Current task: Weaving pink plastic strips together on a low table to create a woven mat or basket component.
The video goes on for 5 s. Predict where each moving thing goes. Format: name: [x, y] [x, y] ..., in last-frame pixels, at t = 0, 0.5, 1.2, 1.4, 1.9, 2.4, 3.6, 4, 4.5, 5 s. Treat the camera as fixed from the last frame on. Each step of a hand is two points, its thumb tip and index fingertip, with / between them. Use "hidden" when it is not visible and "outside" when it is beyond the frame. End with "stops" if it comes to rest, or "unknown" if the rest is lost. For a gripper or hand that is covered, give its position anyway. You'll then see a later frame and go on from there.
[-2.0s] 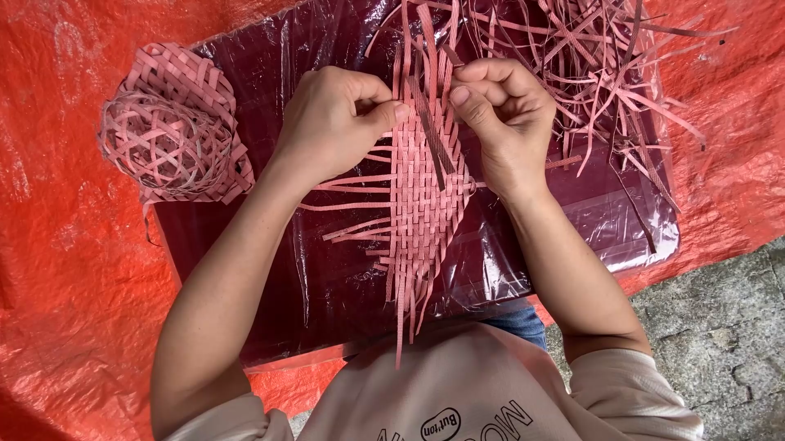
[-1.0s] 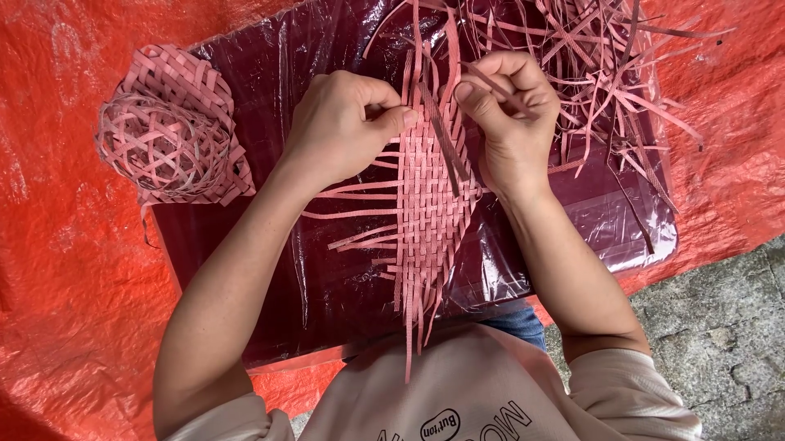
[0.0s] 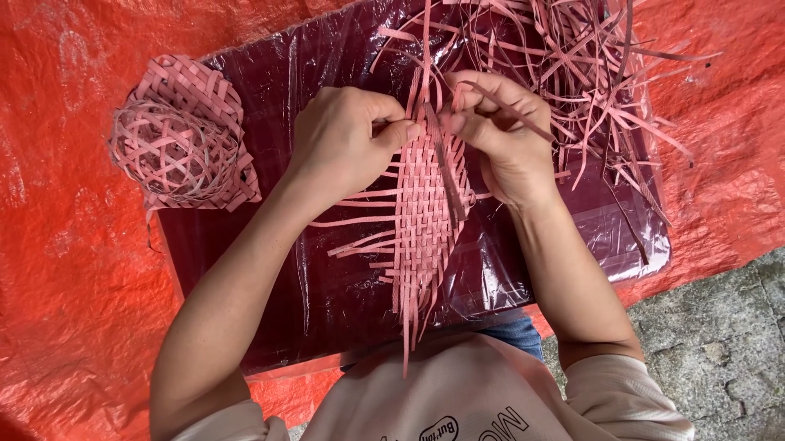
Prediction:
partly woven pink strip panel: [426, 211] [428, 201] [425, 198] [424, 197] [400, 204] [384, 213] [397, 214] [392, 212] [389, 217] [388, 219]
left hand: [418, 129]/[412, 120] [403, 127]/[403, 140] [404, 126]/[403, 135] [404, 126]/[404, 136] [377, 133]/[374, 146] [358, 137]/[354, 157] [375, 145]/[374, 138] [383, 147]/[377, 139] [382, 148]/[378, 143] [376, 147]/[371, 147]
right hand: [450, 122]/[457, 83] [433, 116]/[450, 84] [440, 103]/[456, 86] [440, 102]/[461, 89] [421, 129]/[438, 104] [394, 133]/[401, 110] [390, 143]/[394, 115] [385, 136]/[386, 125] [386, 139]/[383, 136] [392, 134]/[386, 138]

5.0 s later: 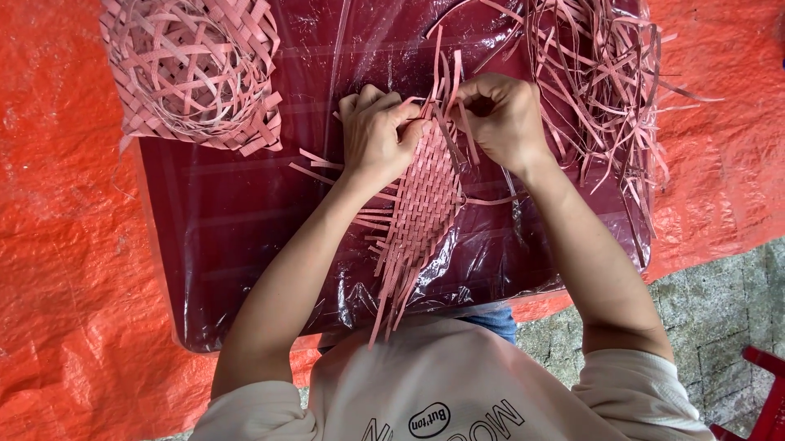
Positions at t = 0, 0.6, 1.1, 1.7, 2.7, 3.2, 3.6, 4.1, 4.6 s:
right hand: [455, 107]/[450, 109] [444, 124]/[448, 117] [456, 124]/[454, 130] [450, 133]/[456, 130] [451, 136]/[449, 114] [463, 130]/[458, 117] [457, 117]/[449, 111] [444, 110]/[444, 109] [455, 97]/[459, 101]

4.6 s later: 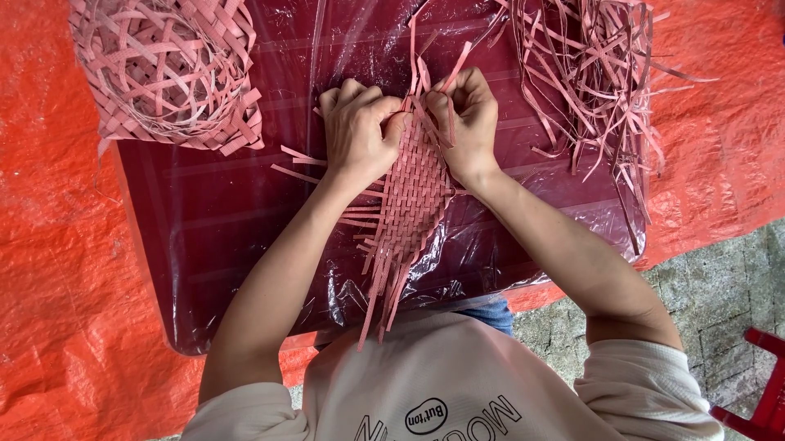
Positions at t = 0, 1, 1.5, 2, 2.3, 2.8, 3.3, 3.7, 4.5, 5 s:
right hand: [437, 88]/[441, 91] [420, 108]/[419, 96] [417, 120]/[413, 108] [409, 123]/[405, 119] [436, 113]/[411, 110] [427, 105]/[426, 104] [431, 102]/[418, 112] [422, 107]/[411, 109] [409, 107]/[411, 100] [419, 108]/[428, 105]

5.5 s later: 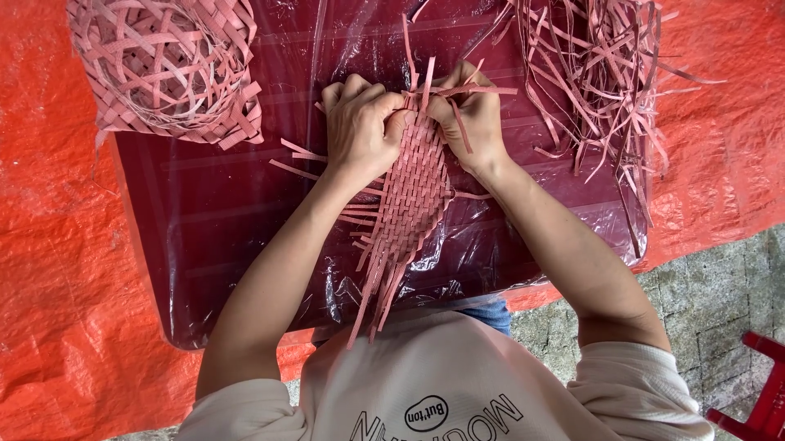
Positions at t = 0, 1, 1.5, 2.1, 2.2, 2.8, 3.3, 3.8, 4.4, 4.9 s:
right hand: [418, 101]/[443, 96] [418, 103]/[414, 90] [415, 109]/[414, 92] [425, 100]/[423, 94] [427, 94]/[421, 96] [424, 95]/[424, 92] [417, 110]/[418, 108] [439, 112]/[418, 82] [422, 116]/[420, 113] [427, 94]/[436, 88]

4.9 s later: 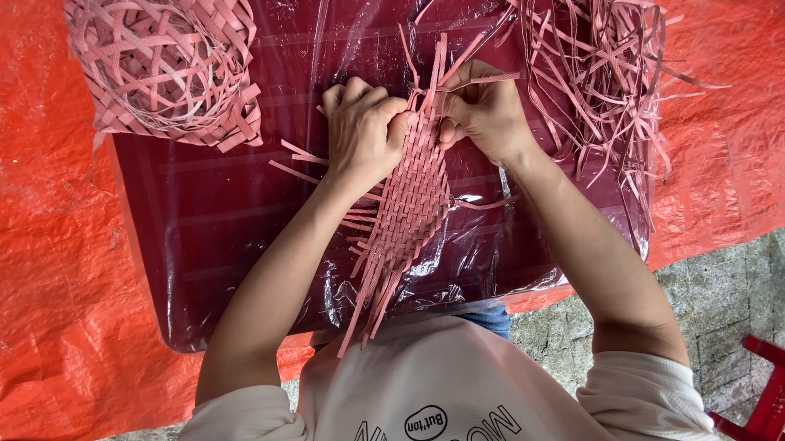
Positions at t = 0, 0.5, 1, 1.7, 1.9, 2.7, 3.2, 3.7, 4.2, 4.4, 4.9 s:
right hand: [429, 98]/[438, 92] [427, 121]/[428, 108] [428, 112]/[432, 108] [438, 134]/[446, 119] [442, 129]/[445, 119] [466, 162]/[463, 168] [434, 106]/[416, 93] [437, 102]/[424, 95] [442, 106]/[423, 95] [438, 104]/[425, 92] [441, 115]/[425, 95]

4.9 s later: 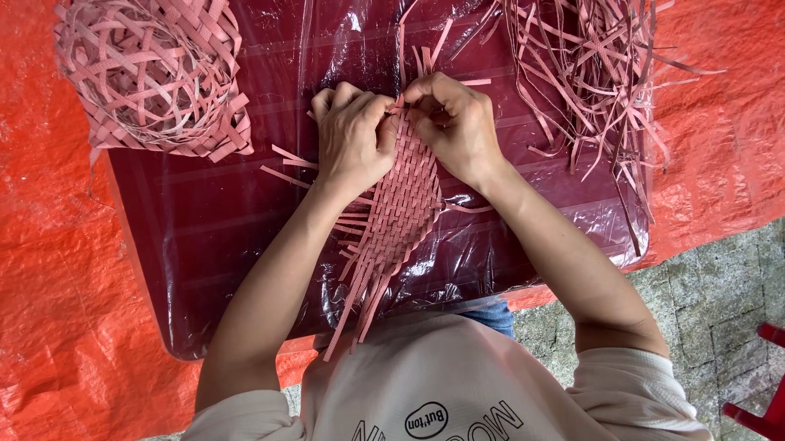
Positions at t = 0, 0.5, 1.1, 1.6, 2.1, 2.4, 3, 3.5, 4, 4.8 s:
left hand: [387, 117]/[389, 110] [383, 119]/[389, 106] [383, 119]/[389, 107] [382, 115]/[390, 112] [386, 109]/[395, 111] [387, 113]/[393, 105] [399, 103]/[387, 113] [391, 102]/[385, 115] [396, 101]/[385, 116] [381, 113]/[389, 108]
right hand: [426, 116]/[409, 98] [403, 113]/[410, 102] [419, 101]/[414, 78] [421, 91]/[412, 90] [395, 106]/[401, 106] [403, 102]/[407, 98] [410, 115]/[410, 104] [410, 107]/[395, 85] [409, 109]/[408, 106] [437, 110]/[424, 99]

